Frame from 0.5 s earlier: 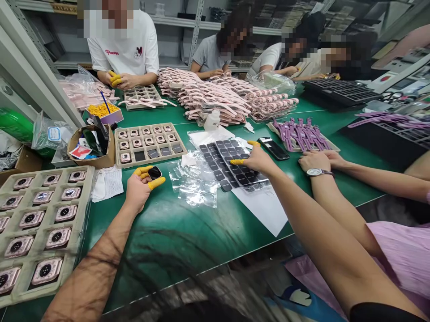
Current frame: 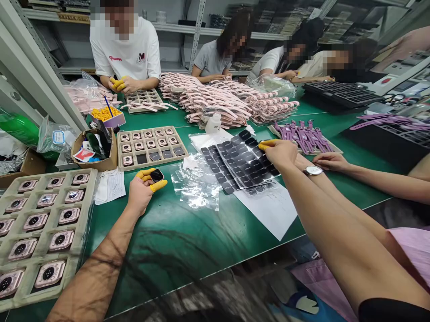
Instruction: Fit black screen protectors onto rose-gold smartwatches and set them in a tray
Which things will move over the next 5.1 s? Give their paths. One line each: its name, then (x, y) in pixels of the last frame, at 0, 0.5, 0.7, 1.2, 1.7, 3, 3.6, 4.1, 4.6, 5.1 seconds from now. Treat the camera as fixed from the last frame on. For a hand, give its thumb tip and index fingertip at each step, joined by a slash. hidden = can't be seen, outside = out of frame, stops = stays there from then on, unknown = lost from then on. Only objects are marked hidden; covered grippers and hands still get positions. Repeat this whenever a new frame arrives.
rose-gold smartwatch: (157, 175) (157, 176) (149, 171) (162, 181) (167, 186) (172, 189) (173, 189) (172, 188) (169, 185) (143, 161)
rose-gold smartwatch: (128, 160) (128, 160) (128, 160) (128, 160) (128, 160) (128, 160) (128, 160) (128, 160) (128, 160) (141, 171)
clear sheet of black screen protectors: (245, 158) (252, 138) (251, 130) (162, 216) stops
left hand: (168, 183)/(155, 171) (169, 183)/(155, 172) (162, 177)/(144, 167) (174, 190)/(160, 178) (176, 195)/(166, 180) (177, 199)/(174, 183) (176, 199)/(174, 183) (176, 198)/(172, 183) (178, 194)/(166, 179) (137, 161)/(133, 151)
right hand: (263, 142)/(265, 141) (275, 130)/(271, 129) (246, 136)/(243, 137) (175, 196)/(172, 189) (180, 220)/(175, 211) (170, 187)/(176, 183) (170, 186)/(175, 183) (176, 176)/(180, 172) (175, 180)/(174, 181) (165, 204)/(160, 198)

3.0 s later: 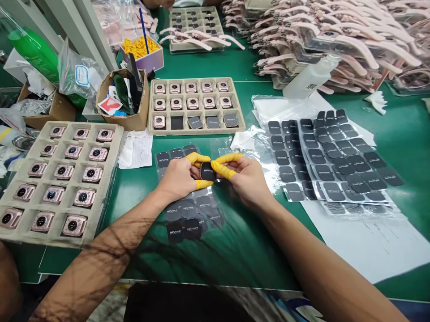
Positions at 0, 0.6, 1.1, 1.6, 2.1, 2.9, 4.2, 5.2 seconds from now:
rose-gold smartwatch: (207, 172) (207, 172) (206, 169) (205, 166) (176, 123) stops
rose-gold smartwatch: (159, 122) (159, 122) (159, 122) (159, 122) (172, 139) (199, 178) (197, 165) (197, 168)
left hand: (210, 185)/(211, 163) (209, 184)/(210, 163) (210, 184)/(208, 162) (215, 182)/(201, 156) (167, 122)/(163, 107) (219, 173)/(202, 159) (209, 185)/(195, 160) (206, 185)/(197, 161)
right hand: (207, 170)/(215, 165) (207, 169)/(214, 164) (219, 156)/(224, 150) (215, 160)/(211, 161) (193, 188)/(188, 178) (222, 181)/(208, 169) (215, 181)/(210, 166) (211, 219)/(207, 226)

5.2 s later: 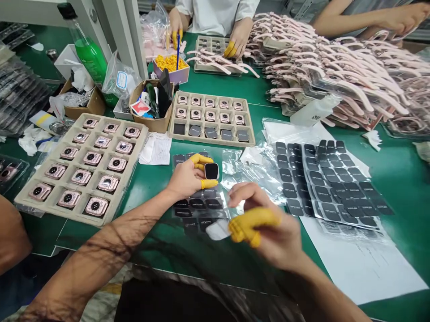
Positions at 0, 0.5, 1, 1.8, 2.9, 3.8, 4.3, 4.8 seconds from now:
rose-gold smartwatch: (211, 171) (220, 178) (219, 178) (223, 177) (220, 177) (198, 120) (210, 131) (210, 131)
rose-gold smartwatch: (181, 113) (181, 113) (181, 113) (181, 113) (181, 113) (181, 113) (191, 112) (202, 112)
black screen protector: (218, 230) (220, 179) (217, 180) (218, 179) (215, 178) hidden hidden hidden
left hand: (218, 186)/(212, 164) (217, 193)/(219, 173) (218, 193)/(218, 174) (218, 191)/(216, 172) (217, 191)/(215, 173) (183, 136)/(181, 118) (177, 114)/(179, 111) (201, 113)/(203, 114)
right hand: (226, 212)/(222, 217) (220, 175)/(226, 173) (219, 173)/(224, 174) (222, 176)/(225, 175) (219, 175)/(225, 172) (202, 190)/(199, 183) (202, 190)/(199, 185) (202, 190)/(196, 185)

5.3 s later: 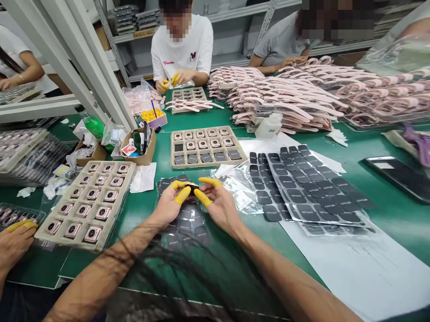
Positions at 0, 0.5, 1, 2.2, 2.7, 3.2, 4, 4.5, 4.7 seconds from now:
rose-gold smartwatch: (191, 187) (185, 194) (189, 196) (183, 187) (184, 187) (184, 188) (195, 200) stops
black screen protector: hidden hidden hidden hidden hidden (184, 243) (193, 199) stops
left hand: (194, 185)/(192, 185) (187, 186)/(187, 188) (195, 211)/(192, 189) (191, 196)/(183, 183) (192, 196)/(184, 182) (193, 198)/(185, 183) (199, 213)/(198, 193) (200, 212)/(198, 193) (199, 211)/(196, 190)
right hand: (197, 191)/(198, 183) (207, 191)/(211, 186) (192, 211)/(185, 199) (178, 230)/(165, 235) (177, 234)/(168, 233) (184, 228)/(182, 229) (190, 198)/(199, 196) (191, 198)/(202, 187) (192, 196)/(200, 190)

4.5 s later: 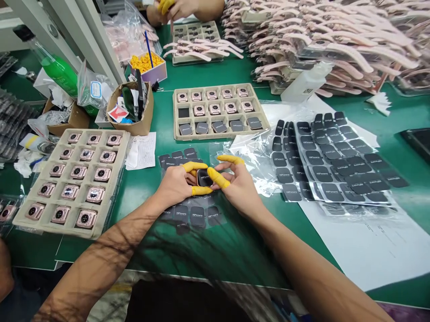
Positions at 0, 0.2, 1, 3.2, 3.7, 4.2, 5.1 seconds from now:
rose-gold smartwatch: (204, 178) (202, 176) (202, 177) (183, 114) stops
rose-gold smartwatch: (182, 98) (182, 98) (182, 98) hidden (196, 180) (189, 177) (189, 172)
right hand: (203, 178)/(214, 164) (204, 176)/(211, 167) (204, 178)/(211, 176) (221, 155)/(216, 149) (218, 170)/(218, 175) (218, 166)/(220, 166) (189, 222)/(184, 202)

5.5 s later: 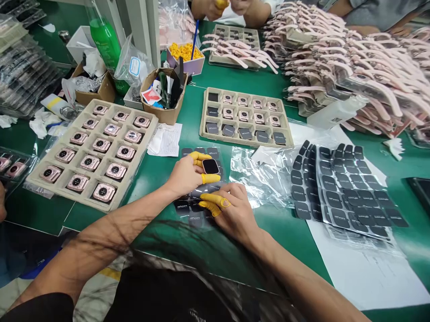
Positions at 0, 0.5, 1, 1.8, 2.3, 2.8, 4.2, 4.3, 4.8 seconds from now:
rose-gold smartwatch: (210, 166) (216, 164) (228, 181) (230, 179) (233, 83) hidden (227, 92) stops
rose-gold smartwatch: (228, 114) (228, 114) (228, 114) (228, 114) (228, 114) (229, 109) (229, 178) (228, 179) (230, 182)
left hand: (220, 182)/(211, 161) (223, 182)/(212, 160) (221, 198)/(224, 176) (223, 198)/(224, 177) (226, 104)/(224, 94) (226, 113)/(227, 112) (217, 175)/(222, 163) (216, 174)/(222, 165) (229, 192)/(226, 181)

